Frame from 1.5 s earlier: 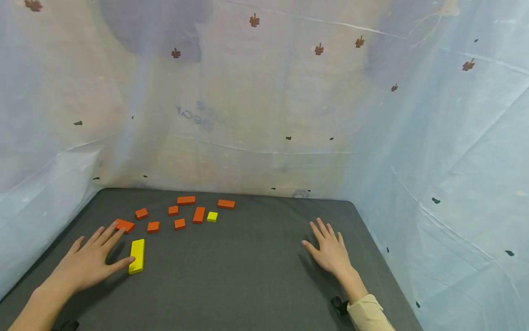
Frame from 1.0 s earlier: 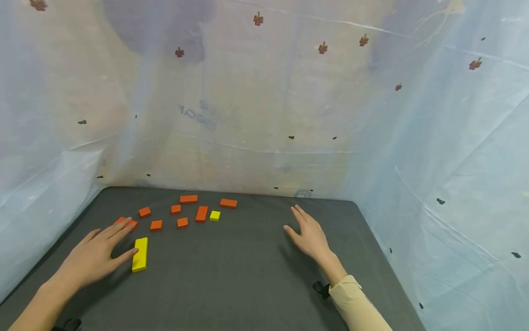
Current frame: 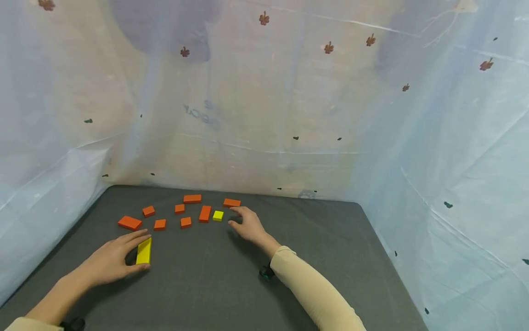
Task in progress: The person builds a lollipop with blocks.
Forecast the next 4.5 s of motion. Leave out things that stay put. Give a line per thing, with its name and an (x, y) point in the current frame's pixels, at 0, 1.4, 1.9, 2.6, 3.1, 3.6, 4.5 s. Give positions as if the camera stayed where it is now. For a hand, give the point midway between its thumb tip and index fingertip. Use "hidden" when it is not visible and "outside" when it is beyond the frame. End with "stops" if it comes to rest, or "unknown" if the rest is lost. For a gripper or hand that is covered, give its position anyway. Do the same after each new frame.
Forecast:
long yellow block: (144, 252) (144, 253) (162, 248) (227, 246) (252, 266) stops
small yellow square block: (218, 215) (218, 215) (220, 215) (250, 212) (264, 230) (262, 241) (255, 246)
left hand: (147, 254) (148, 256) (163, 250) (229, 248) (255, 268) (256, 273) (246, 278)
right hand: (225, 216) (214, 218) (216, 217) (247, 216) (262, 232) (260, 242) (253, 246)

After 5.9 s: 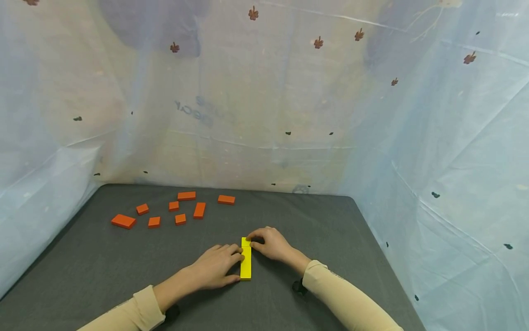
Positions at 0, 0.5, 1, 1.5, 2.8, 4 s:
orange rectangular block: (199, 210) (199, 210) (199, 210) (199, 210) (201, 211) (240, 219)
left hand: (239, 272) (237, 267) (216, 230) (199, 211) (195, 214) (233, 223)
right hand: (244, 242) (245, 242) (242, 255) (242, 262) stops

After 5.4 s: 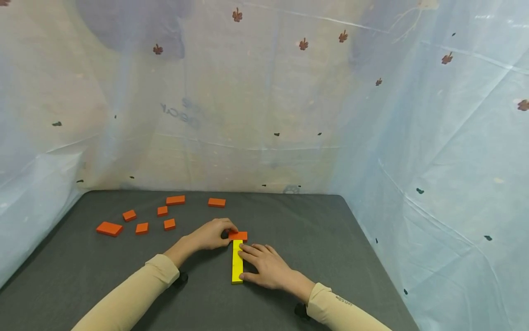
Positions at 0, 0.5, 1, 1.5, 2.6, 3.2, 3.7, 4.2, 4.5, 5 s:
small orange square block: (169, 223) (169, 223) (169, 223) (169, 223) (171, 224) (188, 217) (214, 216) (232, 221) (233, 225) (233, 227)
left hand: (231, 239) (231, 239) (213, 226) (175, 220) (168, 226) (185, 219) (211, 218) (229, 224) (230, 228) (231, 228)

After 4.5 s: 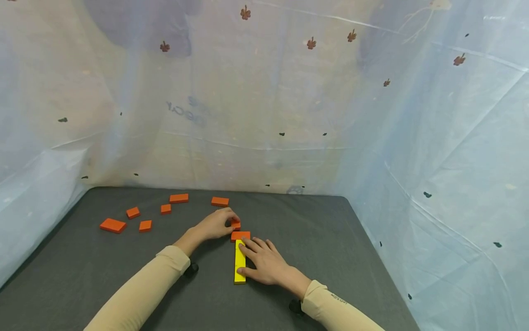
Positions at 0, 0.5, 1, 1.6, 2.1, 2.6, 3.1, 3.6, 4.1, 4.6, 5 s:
small orange square block: (165, 209) (165, 209) (165, 209) (165, 209) (165, 209) (165, 209) (165, 209) (166, 208) (167, 209) (181, 207) (201, 208)
left hand: (233, 227) (234, 227) (233, 228) (233, 229) (228, 222) (191, 206) (163, 205) (159, 211) (161, 212) (175, 211) (195, 211)

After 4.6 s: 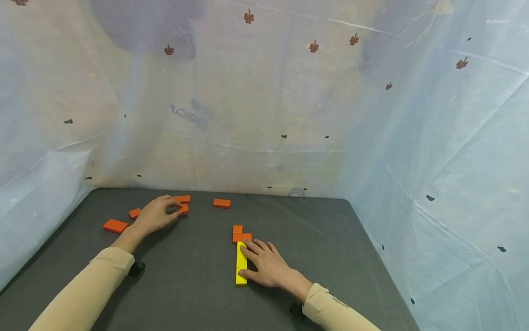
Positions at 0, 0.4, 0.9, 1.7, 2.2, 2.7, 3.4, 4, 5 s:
small orange square block: (184, 209) (203, 210) (230, 215) (248, 226) stops
left hand: (177, 212) (198, 213) (224, 219) (243, 229) (243, 231) (247, 227) (245, 229) (245, 229) (194, 203)

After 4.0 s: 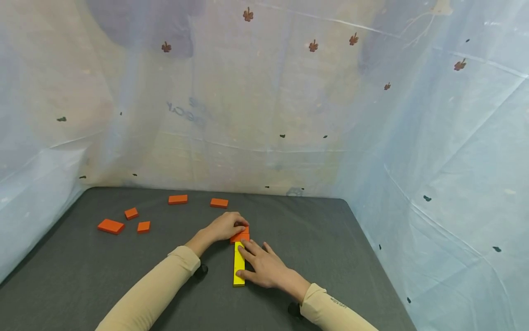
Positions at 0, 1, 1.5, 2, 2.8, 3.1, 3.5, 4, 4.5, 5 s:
orange rectangular block: (111, 226) (111, 226) (111, 226) (111, 225) (114, 224) (124, 218) (149, 211) (187, 210) (213, 215) (225, 224)
left hand: (243, 229) (191, 203) (141, 210) (112, 224) (110, 226) (121, 219) (146, 213) (184, 212) (211, 217) (222, 227)

